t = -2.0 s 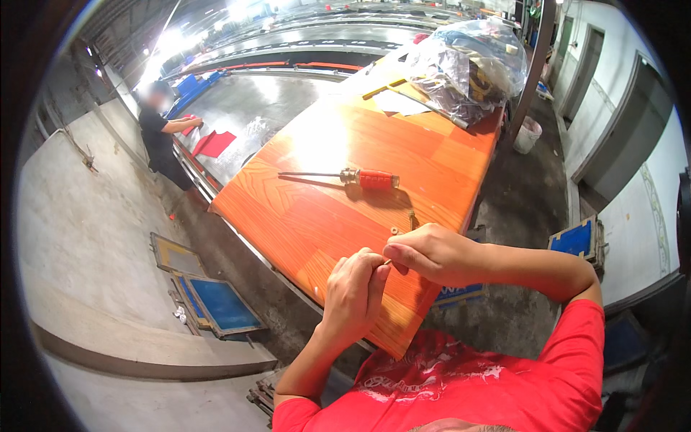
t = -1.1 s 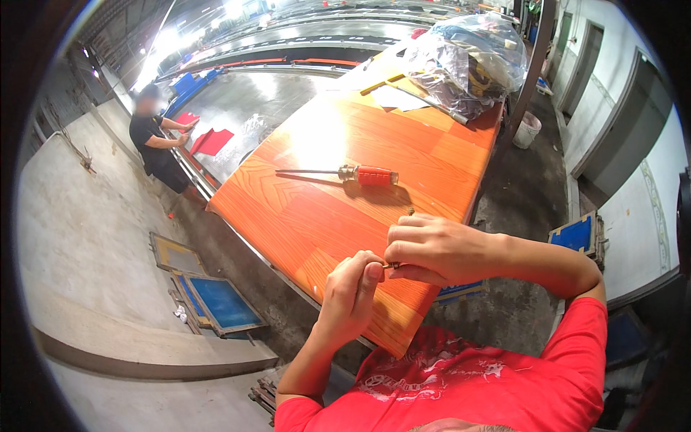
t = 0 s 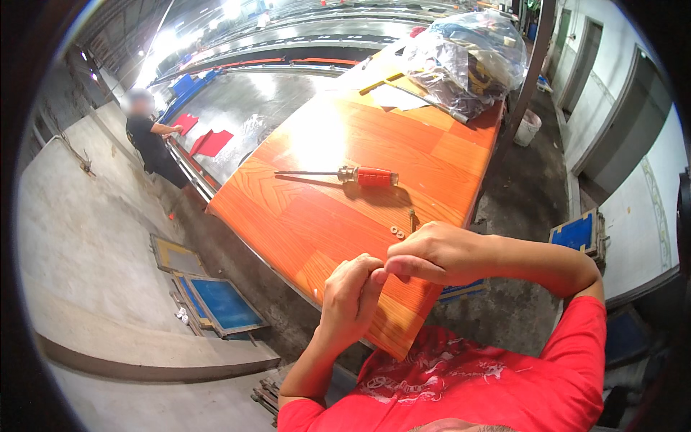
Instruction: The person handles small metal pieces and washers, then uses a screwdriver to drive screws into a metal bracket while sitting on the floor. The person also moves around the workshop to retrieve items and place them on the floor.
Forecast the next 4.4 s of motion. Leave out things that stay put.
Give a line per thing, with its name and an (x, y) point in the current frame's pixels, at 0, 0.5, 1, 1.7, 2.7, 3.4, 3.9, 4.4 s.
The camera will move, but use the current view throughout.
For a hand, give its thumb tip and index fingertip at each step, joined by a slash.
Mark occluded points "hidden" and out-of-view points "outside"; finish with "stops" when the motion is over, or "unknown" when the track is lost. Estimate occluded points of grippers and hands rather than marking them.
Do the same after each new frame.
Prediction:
left hand: (381, 270)/(381, 271) (380, 270)/(380, 276) (376, 267)/(376, 276) (371, 269)/(373, 279) (369, 264)/(371, 279) (368, 264)/(371, 281) (366, 263)/(372, 278) (366, 261)/(369, 275)
right hand: (394, 272)/(406, 271) (396, 283)/(401, 258) (391, 277)/(395, 257) (388, 283)/(397, 278) (387, 279)/(394, 256) (388, 275)/(400, 273) (386, 281)/(398, 272) (385, 278)/(393, 268)

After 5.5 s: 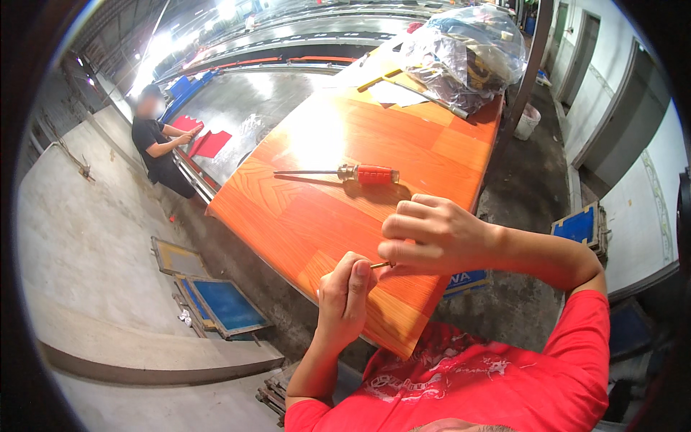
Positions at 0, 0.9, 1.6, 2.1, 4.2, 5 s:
brass bolt: hidden hidden hidden hidden (417, 220) (434, 176)
small pale washer: (397, 228) (397, 228) (397, 228) (397, 228) (397, 228) (385, 221)
left hand: (362, 260)/(373, 275) (359, 258)/(371, 271) (368, 260)/(378, 269) (365, 258)/(373, 272) (378, 267)/(382, 246) (384, 221)/(396, 209)
right hand: (388, 272)/(401, 252) (387, 273)/(394, 251) (388, 266)/(400, 250) (390, 267)/(398, 246) (428, 209)/(411, 196) (444, 179)/(442, 170)

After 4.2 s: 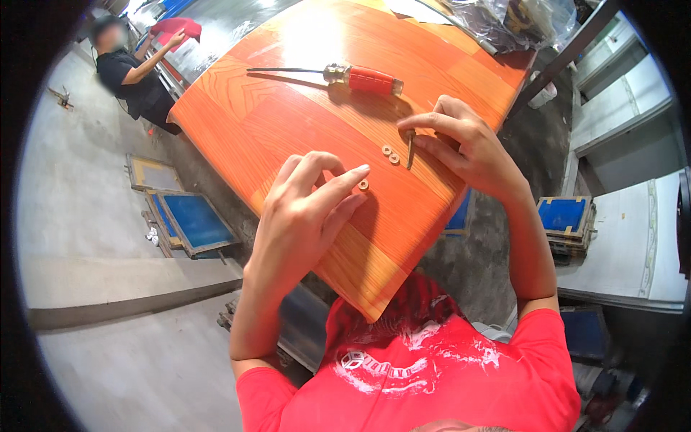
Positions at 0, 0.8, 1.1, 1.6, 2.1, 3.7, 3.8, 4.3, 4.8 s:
brass bolt: (410, 148) (444, 101) (443, 103) (443, 103) (446, 105) hidden hidden (379, 180) (478, 109)
small pale washer: (364, 185) (364, 185) (370, 155) (367, 144) (364, 133) hidden hidden (361, 137) (361, 137)
small pale washer: (387, 150) (371, 140) (365, 136) hidden hidden hidden hidden (350, 136) (350, 136)
left hand: (353, 197)/(362, 171) (370, 139)/(388, 129) (359, 163)/(375, 150) (350, 137)/(362, 127) (347, 141)/(358, 133) (270, 380)/(266, 380) (232, 347)/(226, 343) (364, 202)/(359, 173) (305, 179)/(305, 165)
right hand: (428, 138)/(410, 117) (456, 107)/(456, 96) (457, 109)/(456, 98) (455, 109)/(455, 97) (456, 111)/(456, 100) (354, 122)/(352, 124) (371, 122)/(364, 119) (392, 189)/(396, 163) (501, 110)/(498, 112)

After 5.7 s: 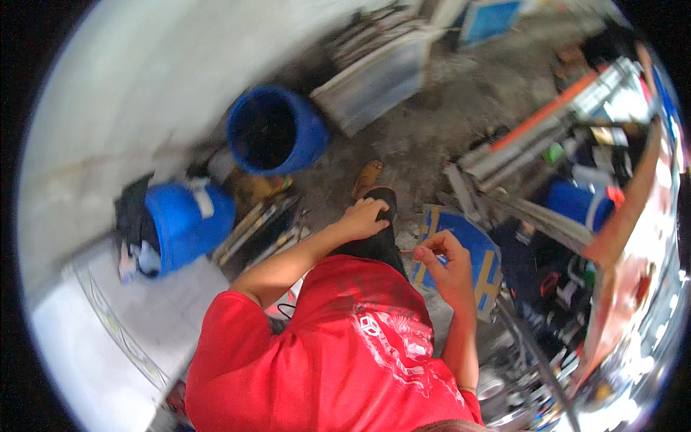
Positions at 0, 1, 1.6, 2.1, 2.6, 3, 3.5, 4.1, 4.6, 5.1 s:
brass bolt: hidden hidden hidden hidden hidden (296, 138) (216, 155) (185, 184) (180, 199) (196, 233)
left hand: (385, 223)/(384, 207) (273, 175)/(274, 173) (314, 164)/(314, 163) (308, 155)/(310, 152) (319, 154)/(319, 150) (291, 137)/(295, 132) (209, 157)/(211, 141) (177, 195)/(191, 192) (172, 202)/(192, 210) (193, 236)/(199, 234)
right hand: (418, 250)/(424, 251) (301, 115)/(307, 106) (300, 115)/(308, 110) (288, 115)/(292, 110) (303, 117)/(309, 112) (300, 117)/(306, 109) (225, 166)/(221, 143) (221, 158)/(231, 179) (184, 208)/(173, 189) (201, 241)/(183, 231)

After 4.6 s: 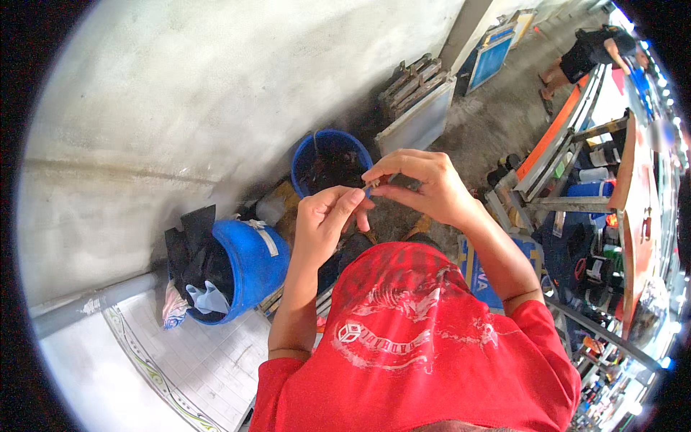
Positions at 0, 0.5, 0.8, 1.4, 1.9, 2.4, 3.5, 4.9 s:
brass bolt: (370, 187) (393, 218) (405, 230) (413, 245) (409, 251) (407, 253) (411, 263) (539, 240)
left hand: (357, 190)/(368, 203) (381, 224)/(381, 225) (392, 242)/(390, 237) (399, 256)/(396, 247) (393, 258)/(390, 251) (390, 262)/(388, 254) (400, 270)/(394, 262) (532, 239)/(536, 232)
right hand: (382, 193)/(372, 174) (400, 225)/(396, 209) (411, 239)/(410, 219) (421, 257)/(422, 235) (423, 257)/(420, 241) (422, 262)/(420, 241) (415, 276)/(412, 264) (544, 252)/(544, 252)

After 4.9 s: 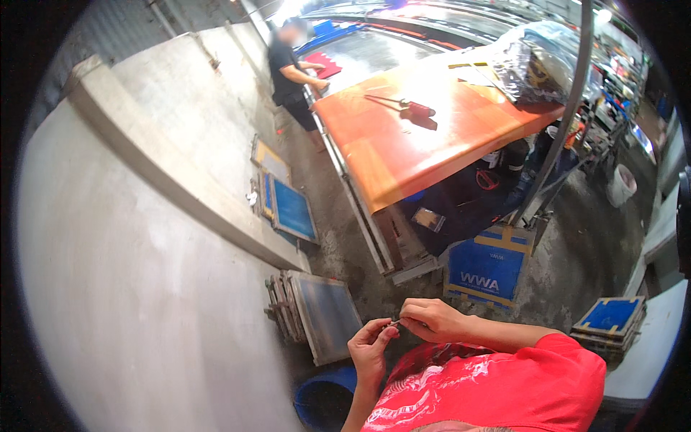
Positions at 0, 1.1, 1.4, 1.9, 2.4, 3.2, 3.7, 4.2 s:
left hand: (392, 328)/(389, 320) (438, 277)/(444, 263) (433, 291)/(442, 276) (430, 271)/(428, 263) (423, 285)/(426, 277) (413, 288)/(414, 282) (409, 293)/(412, 286) (410, 299)/(412, 294)
right hand: (404, 325)/(407, 320) (447, 277)/(443, 277) (441, 280)/(436, 283) (438, 271)/(426, 272) (434, 279)/(434, 287) (425, 287)/(425, 286) (421, 284)/(420, 291) (421, 296)/(422, 301)

